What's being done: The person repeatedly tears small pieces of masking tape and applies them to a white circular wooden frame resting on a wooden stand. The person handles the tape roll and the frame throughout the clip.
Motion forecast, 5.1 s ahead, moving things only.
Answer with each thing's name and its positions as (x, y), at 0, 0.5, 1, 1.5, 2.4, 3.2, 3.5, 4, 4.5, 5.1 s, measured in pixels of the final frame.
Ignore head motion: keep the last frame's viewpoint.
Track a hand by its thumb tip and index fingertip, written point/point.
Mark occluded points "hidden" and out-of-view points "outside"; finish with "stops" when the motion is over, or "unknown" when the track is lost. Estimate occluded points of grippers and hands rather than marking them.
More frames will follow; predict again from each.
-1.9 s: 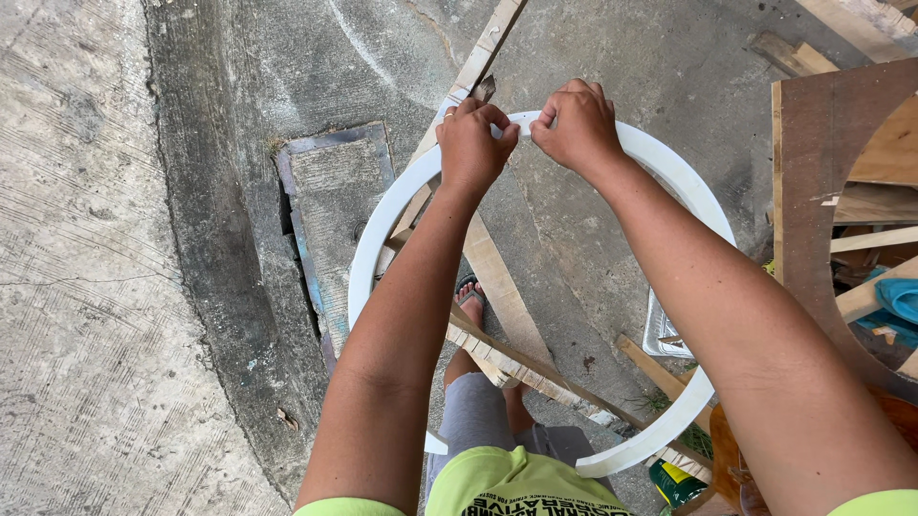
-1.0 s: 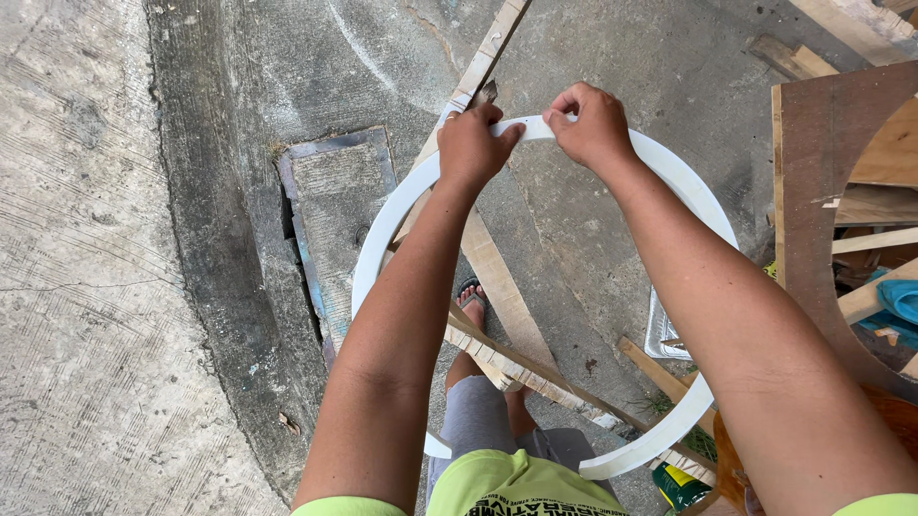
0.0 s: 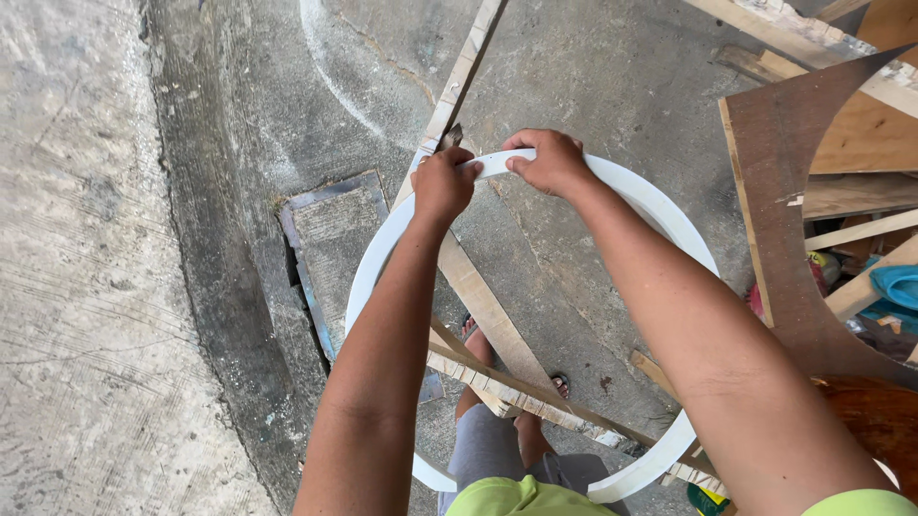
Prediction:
roll of masking tape: hidden (846, 491) (846, 491) outside outside outside outside outside outside outside
left hand: (481, 166)/(473, 160) (485, 184)/(482, 173) outside outside outside outside outside outside outside outside
right hand: (512, 163)/(505, 149) (624, 258)/(628, 235) outside outside outside outside outside outside outside outside

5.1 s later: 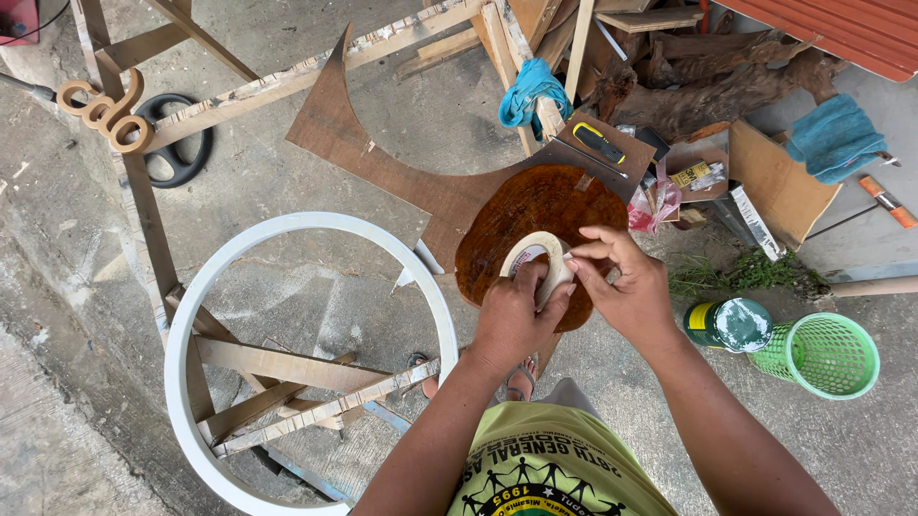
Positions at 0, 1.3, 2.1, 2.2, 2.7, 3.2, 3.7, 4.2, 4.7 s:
roll of masking tape: (538, 269) (519, 270) (517, 264) (518, 266) (516, 267) (516, 262) (513, 257) (538, 269) (501, 290)
small piece of masking tape: hidden (576, 257) (578, 270) (578, 270) (580, 275) (580, 272) (581, 260) (575, 257) (411, 293)
left hand: (567, 292)/(545, 275) (562, 284)/(535, 280) (564, 284)/(534, 279) (564, 284)/(534, 279) (563, 286)/(535, 283) (565, 283)/(541, 273) (562, 277)/(537, 261) (563, 305)/(556, 284) (393, 300)/(393, 303)
right hand: (574, 265)/(583, 233) (566, 273)/(583, 228) (567, 271)/(563, 265) (569, 272)/(565, 268) (568, 271)/(570, 269) (574, 272)/(568, 271) (576, 268)/(573, 253) (571, 265)/(567, 247) (416, 299)/(406, 274)

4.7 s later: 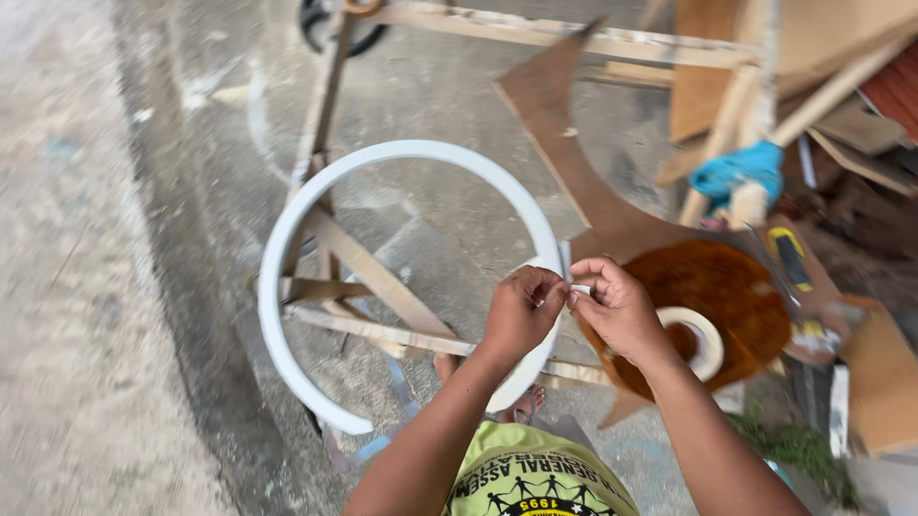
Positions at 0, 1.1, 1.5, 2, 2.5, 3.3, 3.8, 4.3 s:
small piece of masking tape: (577, 290) (328, 172) stops
left hand: (563, 287)/(561, 290) (322, 173)/(322, 175) (318, 179)/(316, 182) stops
right hand: (571, 297)/(574, 269) (335, 168)/(333, 165) stops

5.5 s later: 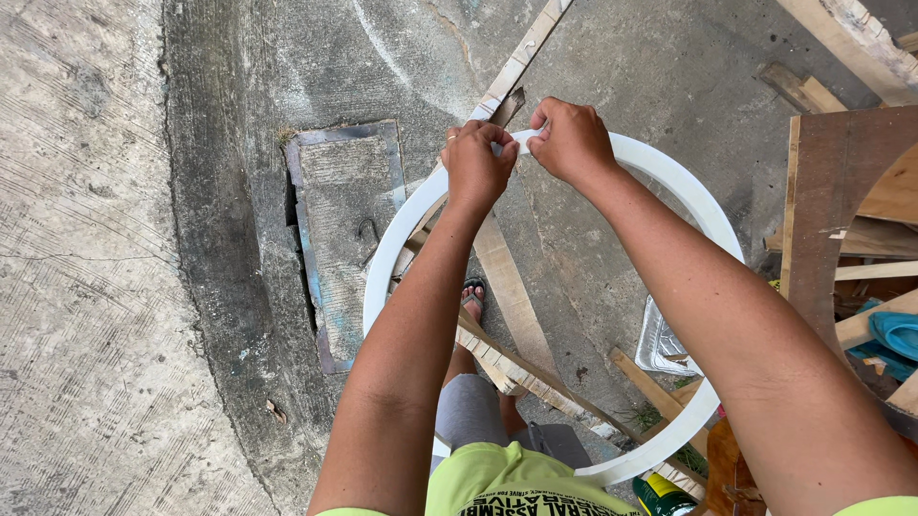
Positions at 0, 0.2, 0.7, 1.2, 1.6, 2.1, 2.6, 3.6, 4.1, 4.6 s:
left hand: (514, 147)/(510, 151) (516, 147)/(510, 151) (516, 148)/(508, 150) (499, 145)/(496, 139) (487, 142)/(492, 136) (517, 141)/(501, 130) (517, 134)/(505, 129) (526, 130)/(506, 125) (660, 311)/(664, 313) outside
right hand: (536, 142)/(536, 129) (536, 141)/(535, 130) (549, 133)/(559, 120) (521, 147)/(536, 126) (513, 151)/(530, 129) (528, 146)/(535, 128) (535, 125)/(533, 124) (607, 207)/(603, 188) (787, 448)/(790, 433) outside

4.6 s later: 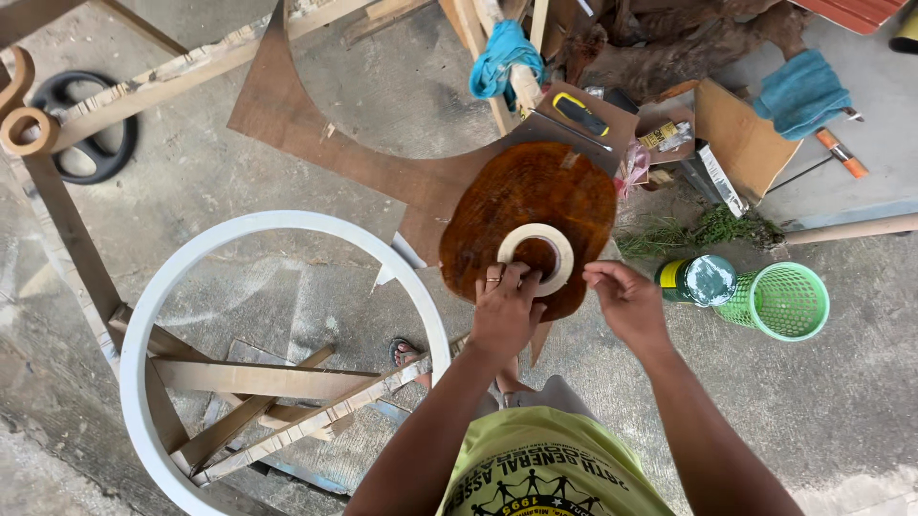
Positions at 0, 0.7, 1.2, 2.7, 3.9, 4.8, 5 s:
roll of masking tape: (535, 259) (540, 262) (498, 276) (453, 332) (491, 296) (514, 295) (514, 295)
small piece of masking tape: hidden hidden hidden (510, 307) (569, 241) (381, 316) (290, 357)
left hand: (541, 306)/(537, 274) (567, 298)/(553, 279) (534, 307)/(513, 285) (503, 344)/(472, 321) (539, 311)/(514, 290) (367, 326)/(363, 327) (278, 369)/(282, 379)
right hand: (593, 282)/(583, 269) (584, 271)/(585, 265) (549, 267)/(550, 270) (498, 308)/(490, 309) (562, 252)/(559, 237) (389, 326)/(364, 310) (303, 357)/(290, 348)

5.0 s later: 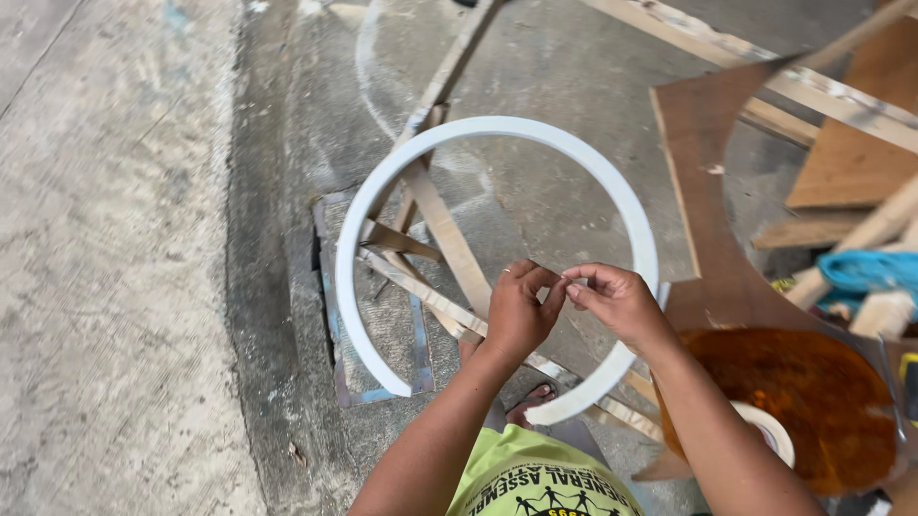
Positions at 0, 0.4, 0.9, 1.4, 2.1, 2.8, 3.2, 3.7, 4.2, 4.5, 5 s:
small piece of masking tape: (571, 281) (472, 205) (427, 133) (431, 139) stops
left hand: (565, 281)/(558, 289) (462, 203)/(459, 210) (420, 134)/(419, 142) (423, 143)/(421, 145) (427, 143)/(424, 148) stops
right hand: (570, 288)/(565, 271) (479, 214)/(481, 180) (437, 135)/(430, 130) (442, 137)/(437, 134) (436, 138)/(438, 137) stops

